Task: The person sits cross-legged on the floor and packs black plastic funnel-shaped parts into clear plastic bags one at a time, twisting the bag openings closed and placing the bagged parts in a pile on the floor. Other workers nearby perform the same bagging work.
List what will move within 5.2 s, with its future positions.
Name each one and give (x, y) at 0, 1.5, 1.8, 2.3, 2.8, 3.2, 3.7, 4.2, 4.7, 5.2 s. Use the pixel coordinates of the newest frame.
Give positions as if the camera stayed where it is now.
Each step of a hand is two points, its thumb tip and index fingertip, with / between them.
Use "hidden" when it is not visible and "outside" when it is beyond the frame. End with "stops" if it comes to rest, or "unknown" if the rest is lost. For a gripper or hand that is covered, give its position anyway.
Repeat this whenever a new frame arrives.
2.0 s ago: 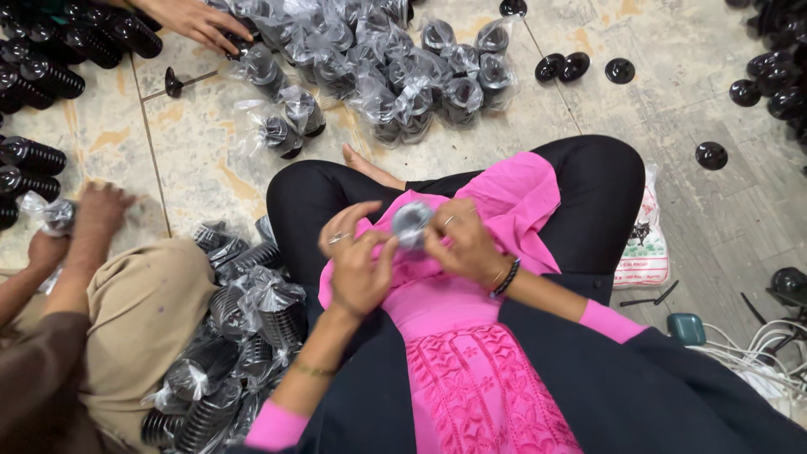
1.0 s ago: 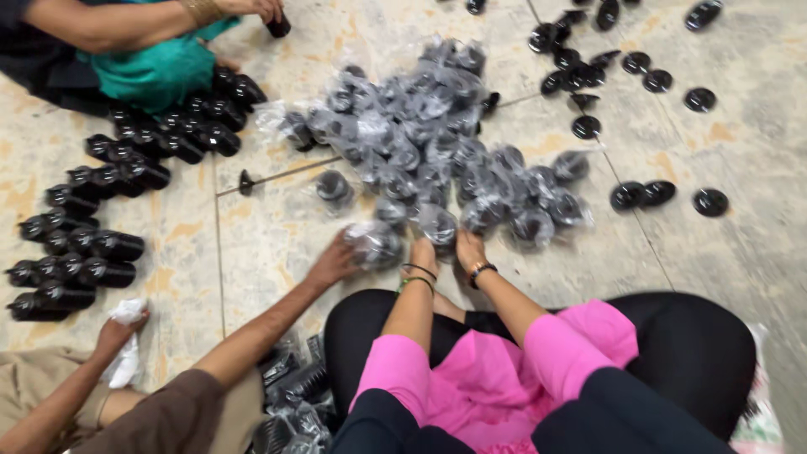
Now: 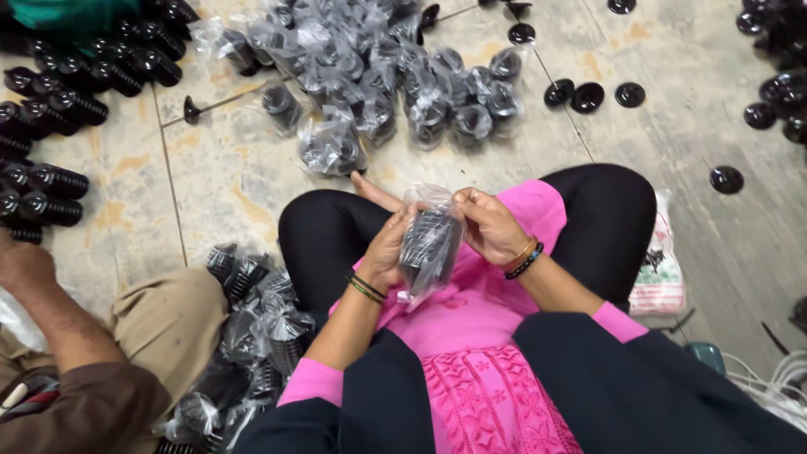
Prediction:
black ribbed plastic part in clear bag: (429, 246) (441, 283) (439, 284) (444, 288) (456, 287) (454, 281) (451, 283) (465, 280) (455, 279) (453, 272)
left hand: (412, 212)/(424, 211) (429, 258)/(423, 259) (390, 252)/(386, 250) (419, 294)/(421, 294) (418, 297)/(431, 289) (416, 287)/(411, 284) (453, 240)/(443, 252) (468, 280)/(447, 276) (450, 249)/(437, 258) (446, 255)/(433, 259)
right hand: (462, 197)/(457, 202) (426, 278)/(426, 262) (430, 282)/(438, 273) (436, 280)/(440, 268) (502, 287)/(496, 279) (498, 280)/(499, 270) (467, 304)/(456, 295) (468, 256)/(469, 250) (453, 263)/(455, 242) (459, 264)/(465, 256)

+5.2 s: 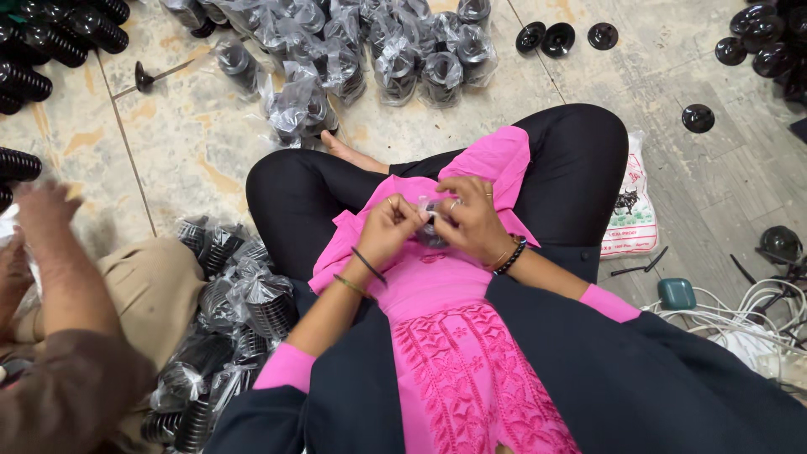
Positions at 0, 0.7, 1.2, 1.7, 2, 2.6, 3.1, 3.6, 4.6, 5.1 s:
black ribbed plastic part in clear bag: (431, 227) (433, 233) (429, 212) (426, 219) (430, 216) (433, 237) (412, 200) (415, 211) (360, 208) hidden
left hand: (425, 213)/(413, 219) (425, 212)/(411, 217) (410, 208)/(398, 215) (412, 211)/(402, 207) (414, 221)/(410, 223) (434, 220)/(435, 217) (423, 206)/(421, 198) (413, 207)/(412, 201) (333, 220)/(337, 220) (322, 181)/(315, 167)
right hand: (437, 220)/(443, 211) (433, 217)/(435, 207) (441, 200)/(444, 198) (443, 214)/(447, 211) (446, 207)/(450, 202) (442, 212)/(440, 207) (432, 203)/(431, 194) (425, 210)/(426, 204) (385, 222)/(389, 215) (352, 139)/(359, 124)

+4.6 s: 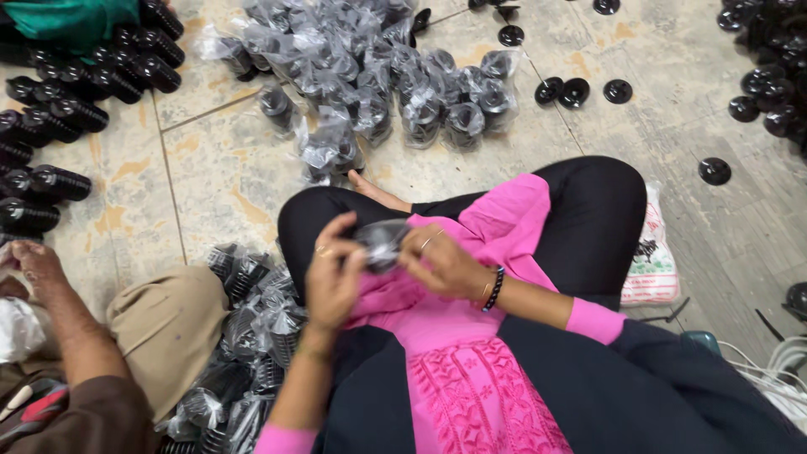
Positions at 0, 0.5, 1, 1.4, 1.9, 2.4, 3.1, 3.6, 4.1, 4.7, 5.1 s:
black ribbed plastic part in clear bag: (340, 151) (340, 151) (346, 165) (427, 143) (485, 175) (474, 205) (451, 212) (414, 254) (455, 295) (428, 256) (434, 260)
left hand: (356, 255)/(359, 255) (346, 216)/(339, 202) (389, 226)/(389, 221) (393, 180)/(405, 187) (392, 185)/(400, 188) (414, 179)/(419, 189) (412, 210)/(417, 210) (384, 200)/(387, 200) (424, 211)/(423, 222) (428, 239)/(415, 231) (400, 256)/(404, 243)
right hand: (406, 259)/(410, 252) (375, 176)/(382, 162) (350, 192)/(364, 157) (430, 188)/(424, 177) (452, 196)/(459, 176) (469, 232)/(461, 175) (434, 241)/(458, 187) (460, 245)/(433, 205) (456, 289)/(436, 284) (429, 293)/(435, 276) (465, 271)/(457, 263)

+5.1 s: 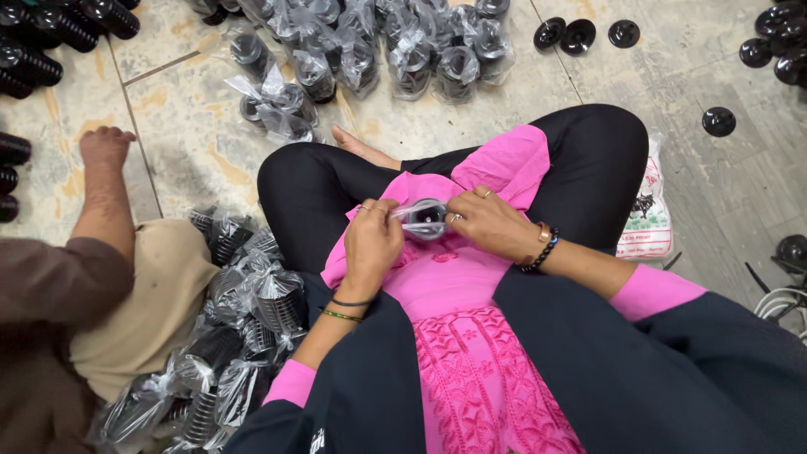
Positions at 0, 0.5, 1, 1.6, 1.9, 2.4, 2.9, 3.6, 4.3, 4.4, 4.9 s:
black ribbed plastic part in clear bag: (425, 219) (434, 232) (436, 218) (436, 226) (449, 230) (447, 235) (445, 234) (441, 224) (428, 193) (432, 223) (452, 229)
left hand: (390, 217)/(394, 203) (408, 242)/(415, 231) (419, 210)/(396, 222) (431, 198)/(429, 212) (446, 230)/(433, 232) (434, 217)/(427, 222) (433, 218)/(422, 220) (427, 206)/(416, 210) (414, 190)/(413, 201) (433, 192)/(428, 200) (454, 213)/(448, 215)
right hand: (458, 230)/(450, 222) (466, 237)/(472, 226) (472, 206)/(474, 201) (443, 238)/(440, 230) (449, 213)/(446, 209) (439, 222)/(435, 210) (446, 231)/(441, 223) (442, 210)/(439, 190) (447, 215)/(451, 210) (446, 221)/(444, 215) (462, 208)/(459, 196)

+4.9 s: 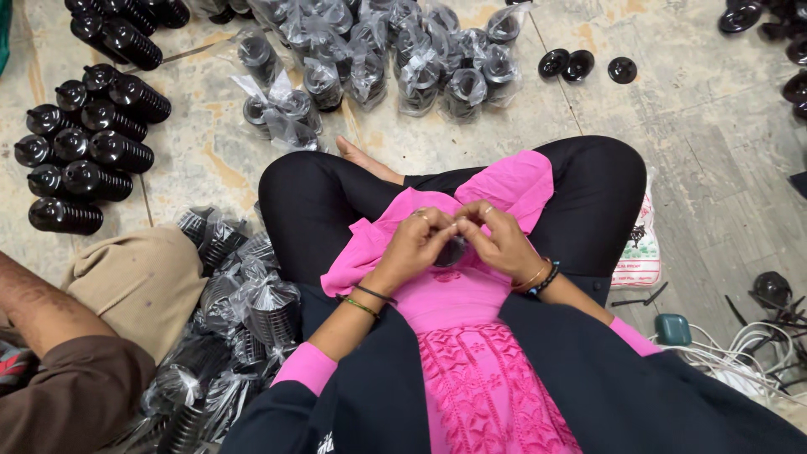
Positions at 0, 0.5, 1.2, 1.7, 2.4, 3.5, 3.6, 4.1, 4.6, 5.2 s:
black ribbed plastic part in clear bag: (450, 246) (445, 245) (430, 250) (437, 236) (380, 219) hidden hidden hidden hidden hidden
black ribbed plastic part in clear bag: (293, 134) (293, 134) (293, 134) (293, 134) (293, 134) (275, 143) (269, 135) (376, 197) (439, 249) (417, 265)
left hand: (453, 230)/(447, 232) (441, 235)/(432, 238) (430, 227)/(421, 229) (433, 231)/(427, 233) (358, 257)/(348, 260) (288, 142)/(300, 140) (264, 131)/(285, 132) (346, 155)/(365, 137) (414, 211)/(404, 224) (387, 238)/(382, 234)
right hand: (462, 226)/(460, 214) (447, 240)/(443, 227) (441, 239)/(440, 232) (443, 232)/(447, 226) (402, 251)/(407, 244) (297, 140)/(302, 154) (295, 128)/(299, 140) (417, 153)/(412, 164) (428, 264)/(442, 237) (422, 296)/(432, 284)

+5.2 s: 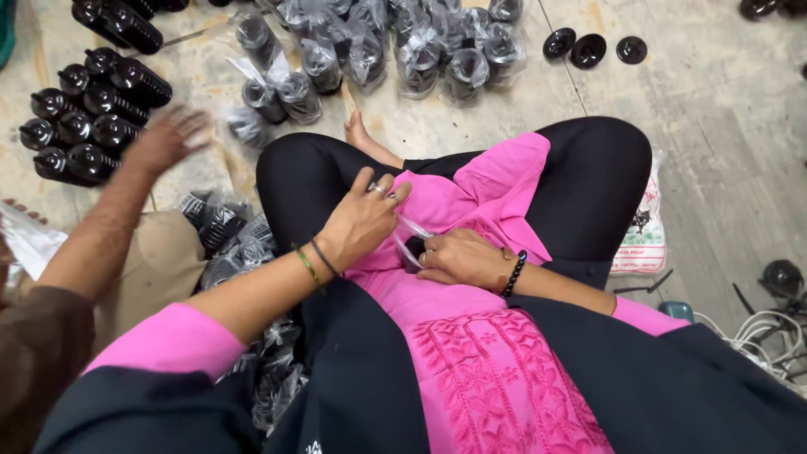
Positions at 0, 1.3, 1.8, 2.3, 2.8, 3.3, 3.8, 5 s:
black ribbed plastic part in clear bag: (414, 248) (438, 239) (446, 239) (450, 236) (430, 220) (445, 225) (447, 234) (436, 237)
left hand: (386, 223)/(381, 220) (388, 239)/(386, 238) (410, 234)/(407, 225) (419, 252)/(401, 250) (446, 205)/(447, 220) (445, 227)/(433, 233) (439, 234)/(429, 235) (428, 229)/(420, 229)
right hand: (421, 281)/(431, 270) (472, 251)/(473, 237) (459, 270)/(454, 263) (484, 235)/(484, 222) (456, 251)/(452, 240) (451, 231)/(449, 208) (446, 232)/(440, 222) (443, 241)/(446, 236)

